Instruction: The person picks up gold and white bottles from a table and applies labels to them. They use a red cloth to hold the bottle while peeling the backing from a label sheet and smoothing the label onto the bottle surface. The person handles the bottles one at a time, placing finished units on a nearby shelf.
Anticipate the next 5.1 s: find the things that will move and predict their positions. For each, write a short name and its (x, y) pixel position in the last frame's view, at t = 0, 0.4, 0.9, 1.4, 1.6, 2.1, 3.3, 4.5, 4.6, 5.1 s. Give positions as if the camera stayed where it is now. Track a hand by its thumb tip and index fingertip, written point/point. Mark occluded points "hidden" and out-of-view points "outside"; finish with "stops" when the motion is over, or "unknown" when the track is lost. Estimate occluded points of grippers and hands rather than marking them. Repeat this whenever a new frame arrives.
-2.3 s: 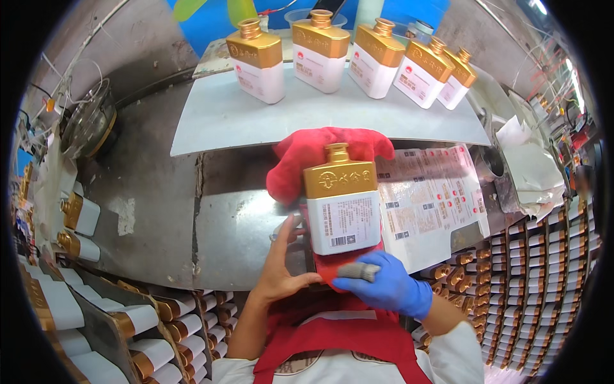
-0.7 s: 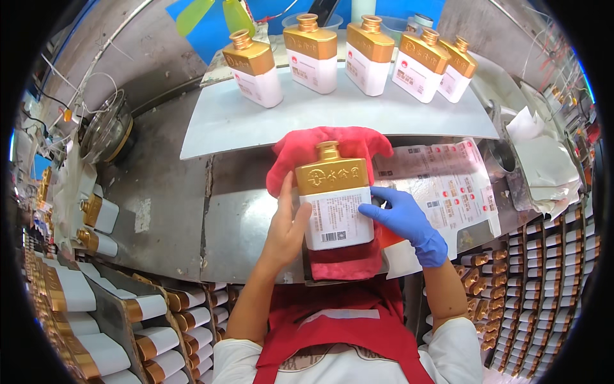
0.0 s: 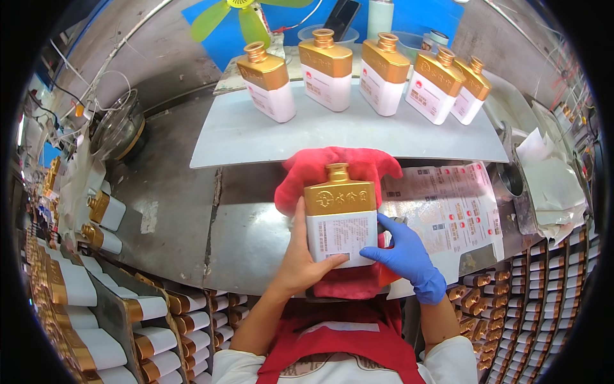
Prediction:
gold and white bottle: (342, 219) (342, 220) (343, 219) (338, 216) (341, 216) (343, 219) (346, 219) (349, 226) stops
red plastic scraper: (388, 272) (378, 264) (373, 263) (368, 252) (370, 256) (427, 234) (327, 248) (392, 276) (402, 286) (391, 260)
left hand: (345, 258)/(303, 198) (340, 233)/(304, 185) (333, 231)/(303, 188) (322, 217)/(301, 182) (325, 227)/(303, 184) (346, 242)/(303, 183) (340, 263)/(299, 216) (350, 269)/(356, 239) (355, 269)/(355, 234) (347, 270)/(316, 214)
right hand: (362, 250)/(373, 214) (350, 241)/(363, 211) (342, 236)/(373, 194) (332, 223)/(369, 192) (334, 228)/(372, 195) (435, 199)/(415, 210) (335, 269)/(319, 261) (373, 303)/(374, 281) (400, 317)/(399, 300) (368, 255)/(385, 222)

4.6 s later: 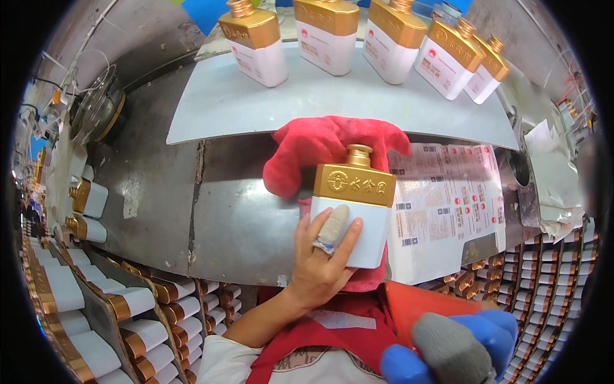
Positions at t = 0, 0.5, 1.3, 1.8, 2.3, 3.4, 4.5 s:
gold and white bottle: (353, 209) (350, 211) (327, 211) (323, 212) (329, 209) (344, 206) (346, 205)
red plastic scraper: (422, 307) (394, 249) (446, 255) (500, 230) (509, 231) (384, 271) (379, 267)
clear label with red logo: hidden hidden hidden (487, 219) (499, 217) (351, 229) (346, 230)
left hand: (355, 259)/(357, 222) (345, 259)/(310, 195) (340, 260)/(290, 201) (336, 255)/(285, 201) (338, 256)/(290, 203) (334, 219)/(305, 184) (334, 206)/(291, 168)
right hand: (416, 342)/(419, 326) (370, 242)/(389, 205) (442, 222)/(444, 200) (493, 207)/(497, 201) (507, 207)/(512, 210) (371, 227)/(375, 226) (369, 225)/(376, 224)

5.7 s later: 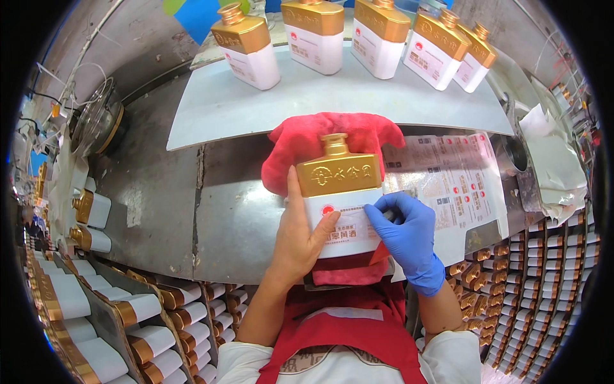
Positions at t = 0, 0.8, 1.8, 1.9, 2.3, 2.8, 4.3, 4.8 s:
red plastic scraper: (380, 252) (394, 260) (384, 259) (385, 258) (389, 260) (391, 262) (397, 261) (381, 270)
left hand: (337, 214)/(293, 170) (339, 201)/(293, 156) (373, 177)/(367, 129) (368, 179)/(362, 132) (348, 203)/(342, 154) (344, 207)/(342, 161) (322, 226)/(291, 181) (331, 226)/(292, 183)
right hand: (372, 209)/(378, 208) (369, 221)/(381, 191) (362, 218)/(374, 191) (363, 218)/(374, 191) (362, 225)/(374, 192) (363, 227)/(374, 192) (386, 213)/(381, 197) (360, 231)/(373, 200)

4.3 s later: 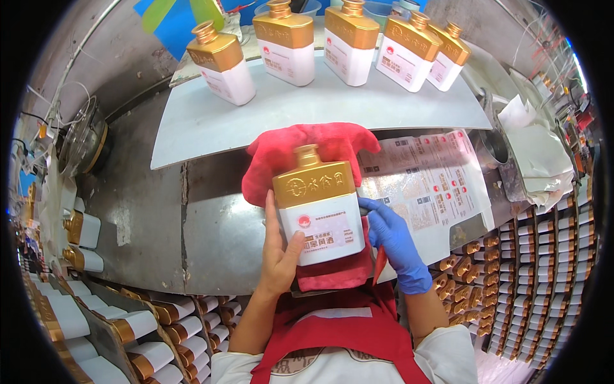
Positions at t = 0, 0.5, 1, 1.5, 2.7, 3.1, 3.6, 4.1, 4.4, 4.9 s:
red plastic scraper: (380, 263) (365, 273) (383, 262) (375, 259) (364, 264) (367, 257) (368, 258) (396, 215) (343, 231) (334, 231)
clear label with red logo: (323, 231) (322, 232) (325, 232) (324, 230) (325, 231) (325, 229) (325, 229) (321, 232) (316, 232) (311, 232)
left hand: (303, 235)/(270, 193) (311, 234)/(271, 195) (294, 229)/(266, 194) (280, 230)/(267, 196) (309, 223)/(274, 188) (305, 217)/(274, 183) (299, 211)/(272, 181) (317, 267)/(273, 207) (324, 264)/(275, 211) (326, 265)/(274, 211)
right hand: (365, 217)/(360, 202) (340, 237)/(351, 206) (365, 219)/(361, 200) (354, 219)/(359, 192) (342, 223)/(353, 193) (343, 218)/(352, 192) (343, 217)/(352, 194) (405, 208)/(395, 195) (349, 243)/(354, 208) (338, 243)/(344, 213)

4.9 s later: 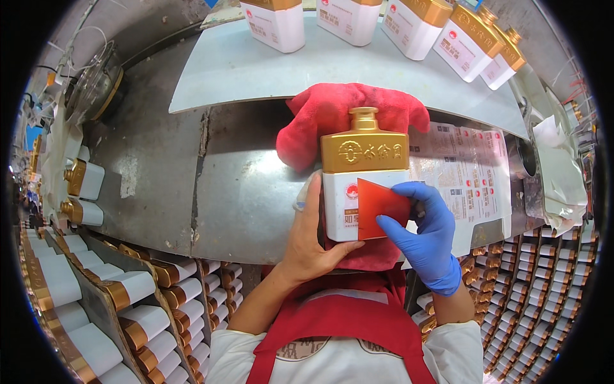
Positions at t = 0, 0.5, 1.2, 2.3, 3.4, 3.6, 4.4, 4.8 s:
red plastic scraper: (380, 207) (380, 206) (378, 203) (381, 206) (351, 256) (437, 209) (351, 258) (402, 245)
clear label with red logo: (355, 205) (355, 206) (354, 205) (356, 207) (368, 207) stops
left hand: (357, 242)/(314, 175) (360, 245)/(313, 176) (358, 245)/(312, 176) (356, 247)/(314, 178) (309, 216)/(300, 171) (305, 213)/(296, 172) (317, 235)/(298, 180) (351, 254)/(347, 206)
right hand: (382, 222)/(394, 190) (382, 220)/(392, 190) (381, 215)/(391, 183) (387, 217)/(396, 184) (374, 271)/(361, 272) (439, 218)/(451, 193) (377, 273)/(358, 272) (420, 256)/(415, 256)

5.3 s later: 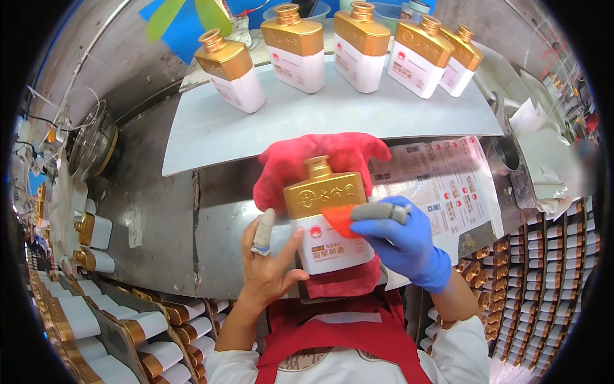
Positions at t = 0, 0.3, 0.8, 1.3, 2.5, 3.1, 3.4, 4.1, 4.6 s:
gold and white bottle: (328, 217) (328, 217) (329, 220) (348, 242) (325, 225) (314, 231) (321, 229) (327, 232) (331, 219)
red plastic scraper: (343, 219) (321, 247) (360, 191) (404, 235) (459, 262) (476, 205) (470, 189) (480, 186) (453, 275)
clear label with red logo: (334, 242) (330, 241) (334, 244) (348, 271) (327, 245) (313, 251) (320, 251) (328, 257) (337, 243)
left hand: (313, 275)/(297, 232) (292, 278)/(276, 234) (315, 287)/(275, 230) (321, 264)/(295, 240) (320, 269)/(279, 220) (305, 262)/(269, 221) (314, 276)/(271, 221) (324, 276)/(282, 228) (326, 247)/(334, 221)
right hand: (369, 234)/(356, 227) (346, 257)/(326, 249) (357, 173)/(352, 161) (360, 213)/(375, 201) (453, 231)/(446, 231) (483, 179)/(488, 176) (476, 162)/(480, 160) (492, 159)/(493, 159) (408, 237)/(406, 237)

